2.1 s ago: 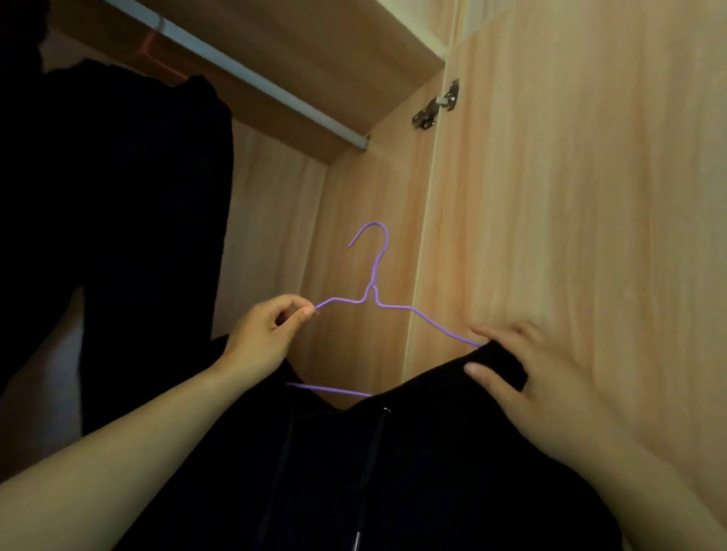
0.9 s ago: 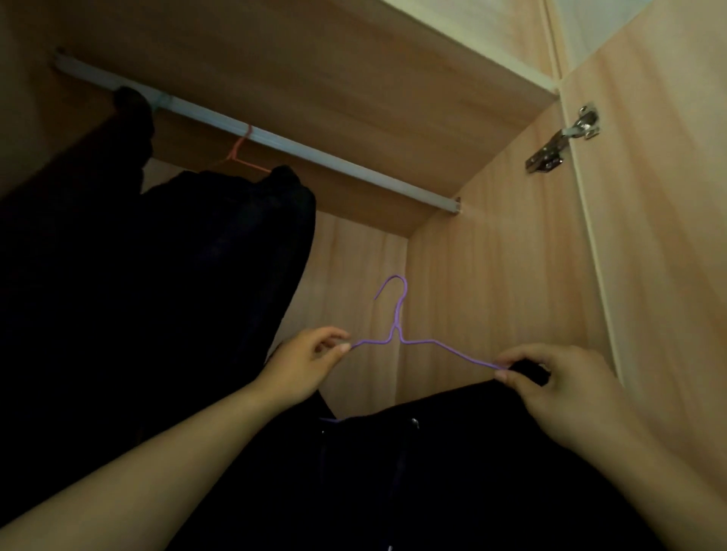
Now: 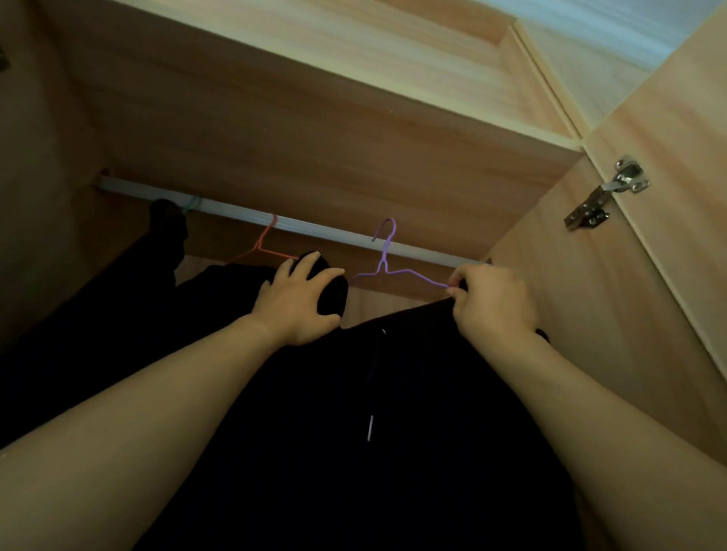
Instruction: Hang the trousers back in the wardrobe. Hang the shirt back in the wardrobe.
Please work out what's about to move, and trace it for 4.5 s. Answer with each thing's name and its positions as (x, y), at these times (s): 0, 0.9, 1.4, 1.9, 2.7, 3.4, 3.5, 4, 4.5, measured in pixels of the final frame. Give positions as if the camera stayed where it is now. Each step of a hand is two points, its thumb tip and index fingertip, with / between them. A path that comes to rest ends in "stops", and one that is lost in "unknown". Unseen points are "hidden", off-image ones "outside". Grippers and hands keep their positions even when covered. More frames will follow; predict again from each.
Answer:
black trousers on purple hanger: (381, 454) (271, 375) (259, 380) (237, 386) hidden hidden hidden hidden hidden
left hand: (338, 315)/(343, 271) (237, 282)/(257, 289) (245, 284)/(257, 288) (224, 277)/(237, 277) outside unknown
right hand: (455, 281)/(449, 284) (361, 268)/(362, 271) (344, 277)/(349, 280) (310, 267)/(319, 252) outside unknown

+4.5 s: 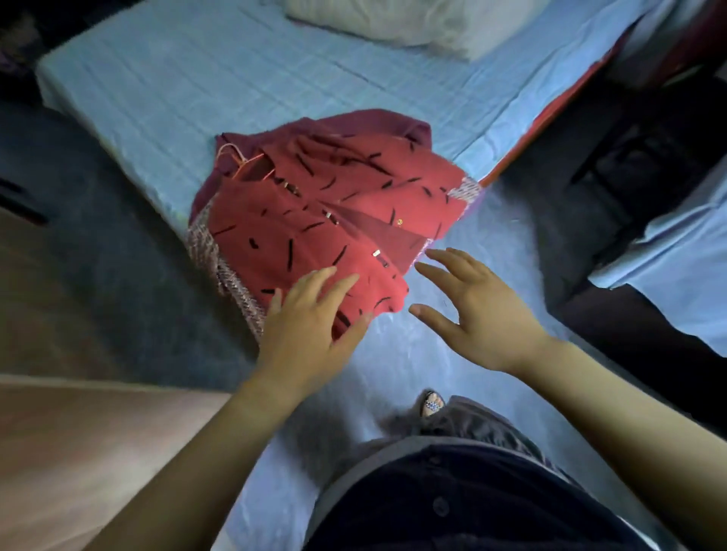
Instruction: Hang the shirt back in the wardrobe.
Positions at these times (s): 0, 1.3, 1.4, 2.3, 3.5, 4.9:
red cardigan with black dashes: (329, 222) (319, 200) (317, 205) (312, 205) (340, 271) hidden
left hand: (366, 313)/(353, 282) (239, 126)/(232, 149) (235, 134)/(230, 157) (218, 153)/(217, 172) (231, 310)/(222, 317) unknown
right hand: (412, 305)/(418, 271) (287, 103)/(280, 104) (280, 111)/(274, 112) (261, 118)/(260, 125) (236, 177)/(222, 192) unknown

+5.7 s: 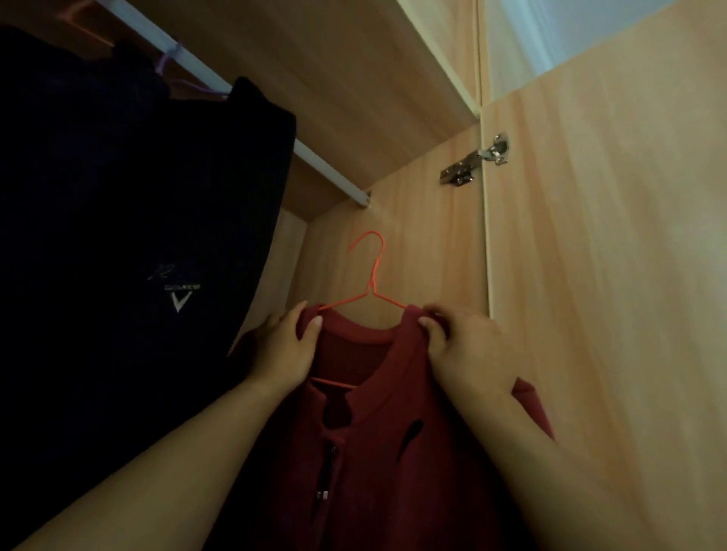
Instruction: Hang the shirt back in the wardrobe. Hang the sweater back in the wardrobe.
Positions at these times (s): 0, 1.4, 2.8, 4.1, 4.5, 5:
red cardigan with black dashes: (369, 454) (339, 350) outside stops
left hand: (315, 315)/(302, 299) (303, 339)/(294, 314) unknown
right hand: (423, 312)/(422, 303) (362, 252)/(379, 235) unknown

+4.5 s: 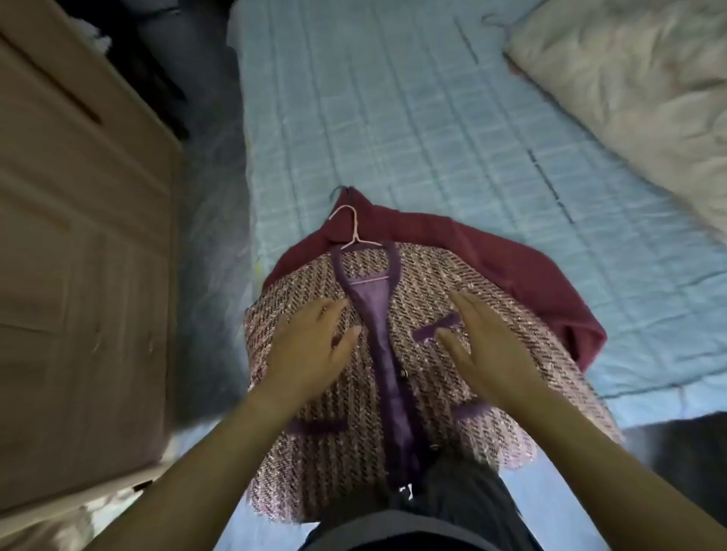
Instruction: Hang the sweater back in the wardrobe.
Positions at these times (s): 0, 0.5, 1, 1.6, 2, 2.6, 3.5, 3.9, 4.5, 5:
tweed jacket with purple trim: (386, 381) (383, 351) (380, 356) (389, 373) (393, 416) outside hidden hidden hidden hidden
left hand: (357, 325)/(345, 299) (346, 239)/(337, 248) (326, 254)/(319, 257) (315, 265)/(318, 260) (284, 330)/(283, 305) outside unknown
right hand: (435, 327)/(450, 292) (411, 242)/(406, 228) (397, 250)/(395, 239) (407, 269)/(406, 258) (430, 314)/(414, 279) outside unknown

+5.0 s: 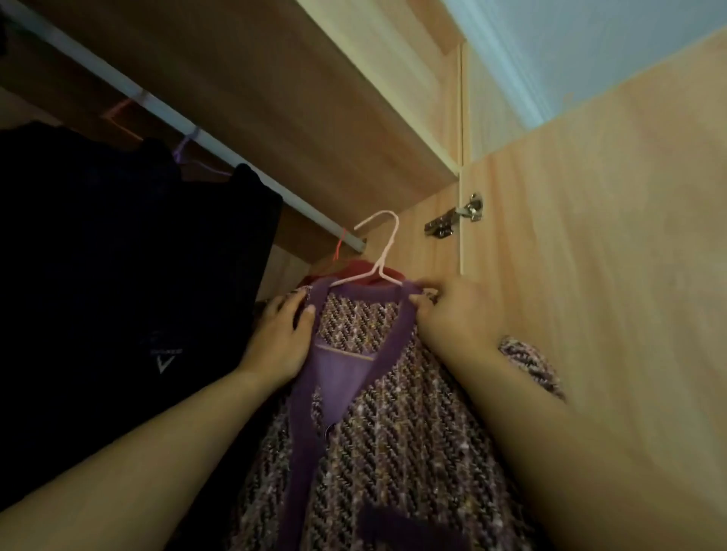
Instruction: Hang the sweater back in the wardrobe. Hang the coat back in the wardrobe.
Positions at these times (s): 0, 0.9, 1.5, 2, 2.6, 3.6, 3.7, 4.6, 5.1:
tweed jacket with purple trim: (369, 432) (327, 343) (323, 375) (321, 501) hidden hidden hidden hidden hidden
left hand: (310, 306)/(304, 288) (307, 298)/(303, 285) (321, 352)/(317, 313) (303, 460)/(306, 414) outside unknown
right hand: (413, 290)/(410, 283) (354, 252)/(351, 252) (334, 292)/(348, 278) (347, 442)/(365, 394) outside unknown

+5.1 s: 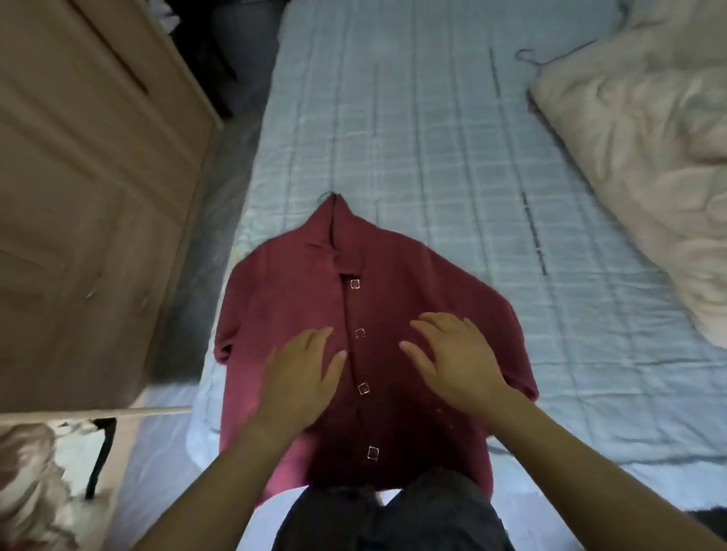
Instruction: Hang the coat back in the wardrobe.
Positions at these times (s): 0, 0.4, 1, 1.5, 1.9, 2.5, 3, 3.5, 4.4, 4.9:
maroon coat on teal hanger: (363, 352) (363, 352) (355, 341) (354, 335) (371, 343) (333, 395) outside outside hidden hidden
left hand: (341, 353)/(330, 336) (314, 276)/(303, 275) (311, 223)/(301, 224) (314, 209)/(306, 227) (342, 225)/(330, 214) (153, 386)/(140, 362) unknown
right hand: (405, 342)/(412, 325) (377, 253)/(383, 254) (367, 228)/(373, 221) (364, 225)/(372, 224) (410, 235)/(402, 217) (284, 329)/(277, 305) outside unknown

